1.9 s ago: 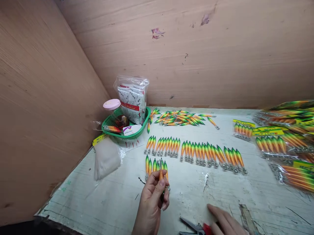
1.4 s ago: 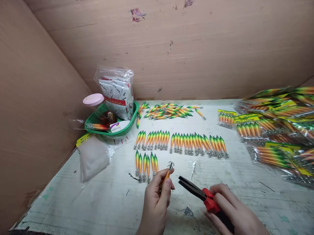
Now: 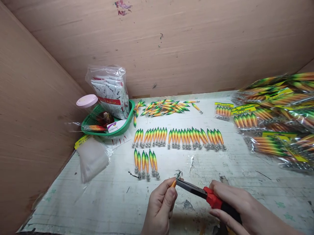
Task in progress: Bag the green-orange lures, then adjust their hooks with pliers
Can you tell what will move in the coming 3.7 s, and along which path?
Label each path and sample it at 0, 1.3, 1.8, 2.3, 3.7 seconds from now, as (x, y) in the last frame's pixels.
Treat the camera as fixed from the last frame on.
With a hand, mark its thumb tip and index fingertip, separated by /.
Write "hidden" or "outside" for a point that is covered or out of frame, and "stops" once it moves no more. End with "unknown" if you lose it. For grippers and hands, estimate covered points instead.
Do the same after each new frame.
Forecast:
green-orange lure: (173, 185) hidden hidden hidden (158, 159)
green-orange lure: (196, 107) (196, 107) (199, 104) (195, 105) (217, 115)
left hand: (174, 186)/(178, 184) (169, 148)/(175, 148) (188, 112)/(187, 109) (185, 112)/(185, 110) (202, 113)/(199, 111)

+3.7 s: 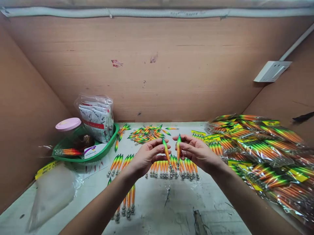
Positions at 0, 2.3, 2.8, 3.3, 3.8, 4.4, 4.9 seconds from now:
red and black pliers: hidden (179, 223) (178, 215) (177, 213) (176, 213) (178, 215) (178, 218)
green-orange lure: (179, 148) (138, 191) stops
green-orange lure: (166, 149) (145, 198) (147, 199) (146, 199) (147, 199) stops
left hand: (167, 146)/(167, 143) (140, 197)/(148, 200) (140, 201)/(149, 198) (139, 203)/(148, 193) unknown
right hand: (180, 144)/(176, 142) (181, 234)/outside (179, 227)/(180, 233) (178, 227)/(180, 234) (178, 228)/(178, 234) (179, 228)/(177, 233) (180, 230)/outside

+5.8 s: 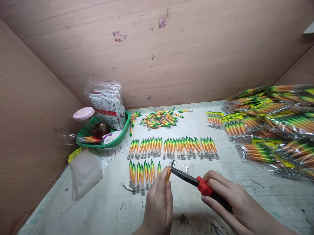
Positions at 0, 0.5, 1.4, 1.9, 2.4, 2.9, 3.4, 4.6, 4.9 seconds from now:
red and black pliers: (203, 185) (200, 181) (208, 158) (181, 112) (190, 107) (204, 107) (217, 106) (175, 149) (167, 154)
green-orange lure: (168, 174) (169, 169) (169, 183) (162, 173) stops
green-orange lure: hidden hidden hidden hidden hidden (158, 105) (164, 114) (146, 162) (141, 177)
green-orange lure: hidden hidden hidden hidden hidden (194, 113) (197, 116) (176, 174) (175, 171)
left hand: (166, 184)/(170, 167) (167, 181)/(169, 163) (171, 175)/(173, 176) (169, 123)/(169, 123) (164, 118)/(164, 117) (160, 105)/(158, 105) (165, 113)/(166, 111) (145, 158)/(143, 153) (139, 177)/(134, 174)
right hand: (205, 195)/(207, 202) (201, 189)/(204, 194) (208, 162)/(208, 168) (179, 114)/(180, 111) (187, 110)/(188, 107) (196, 113)/(199, 115) (210, 115)/(210, 118) (171, 157)/(178, 159) (164, 161)/(168, 167)

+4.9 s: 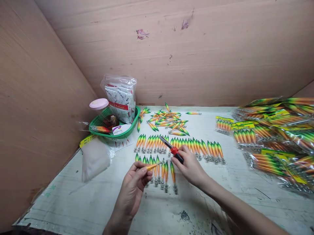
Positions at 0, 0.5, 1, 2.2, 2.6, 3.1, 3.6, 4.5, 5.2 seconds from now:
red and black pliers: (174, 151) (199, 183) (206, 188) (210, 191) (205, 190) (208, 194) (205, 180) (208, 167) (226, 165)
green-orange lure: (150, 168) (169, 176) (170, 175) (172, 174) (169, 177) (171, 179) (153, 166) hidden hidden
green-orange lure: (173, 172) (173, 172) (173, 172) (173, 172) (173, 172) (173, 172) (173, 172) (177, 177) hidden
left hand: (149, 167)/(143, 164) (166, 171)/(171, 175) (169, 177)/(172, 173) (171, 184)/(172, 170) (169, 184)/(171, 171) (169, 189)/(175, 173) (153, 170)/(160, 168) (178, 178)/(180, 180) (203, 117)/(201, 113)
right hand: (171, 157)/(175, 163) (201, 193)/(201, 198) (208, 201)/(209, 206) (212, 203)/(214, 211) (207, 202)/(210, 211) (211, 204)/(212, 212) (205, 189)/(207, 196) (206, 171)/(209, 182) unknown

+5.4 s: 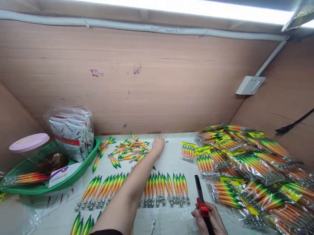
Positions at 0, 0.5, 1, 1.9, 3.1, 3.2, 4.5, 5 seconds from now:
red and black pliers: (190, 214) (201, 209) (197, 209) outside outside outside hidden hidden
green-orange lure: (161, 141) (153, 163) (135, 136) (129, 227) outside outside outside outside
green-orange lure: hidden hidden hidden (110, 232) hidden hidden outside outside
left hand: (168, 144)/(166, 139) (152, 165)/(155, 165) (143, 136)/(142, 136) (130, 232)/(124, 226) outside/(149, 227) outside/(150, 228) (158, 154)/(155, 152) (143, 153)/(142, 155)

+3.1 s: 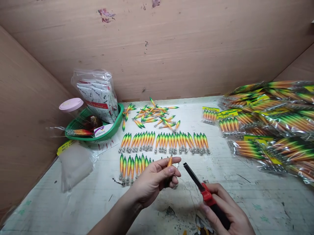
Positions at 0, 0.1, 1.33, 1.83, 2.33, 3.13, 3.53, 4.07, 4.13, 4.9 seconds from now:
red and black pliers: (207, 195) (208, 195) hidden hidden hidden (218, 180) (218, 183) (224, 188) (224, 189) (244, 205)
green-orange lure: (170, 163) (170, 163) (178, 165) stops
green-orange lure: hidden hidden hidden (156, 113) (163, 121) (185, 153) (187, 154) (191, 157) (191, 158) (197, 180)
left hand: (178, 168)/(180, 161) (178, 169)/(181, 161) (179, 116)/(175, 115) (165, 115)/(164, 117) (163, 116)/(164, 125) (192, 156)/(189, 153) (187, 159)/(193, 149) (185, 165)/(194, 153) (185, 165)/(194, 155) (201, 181)/(205, 187)

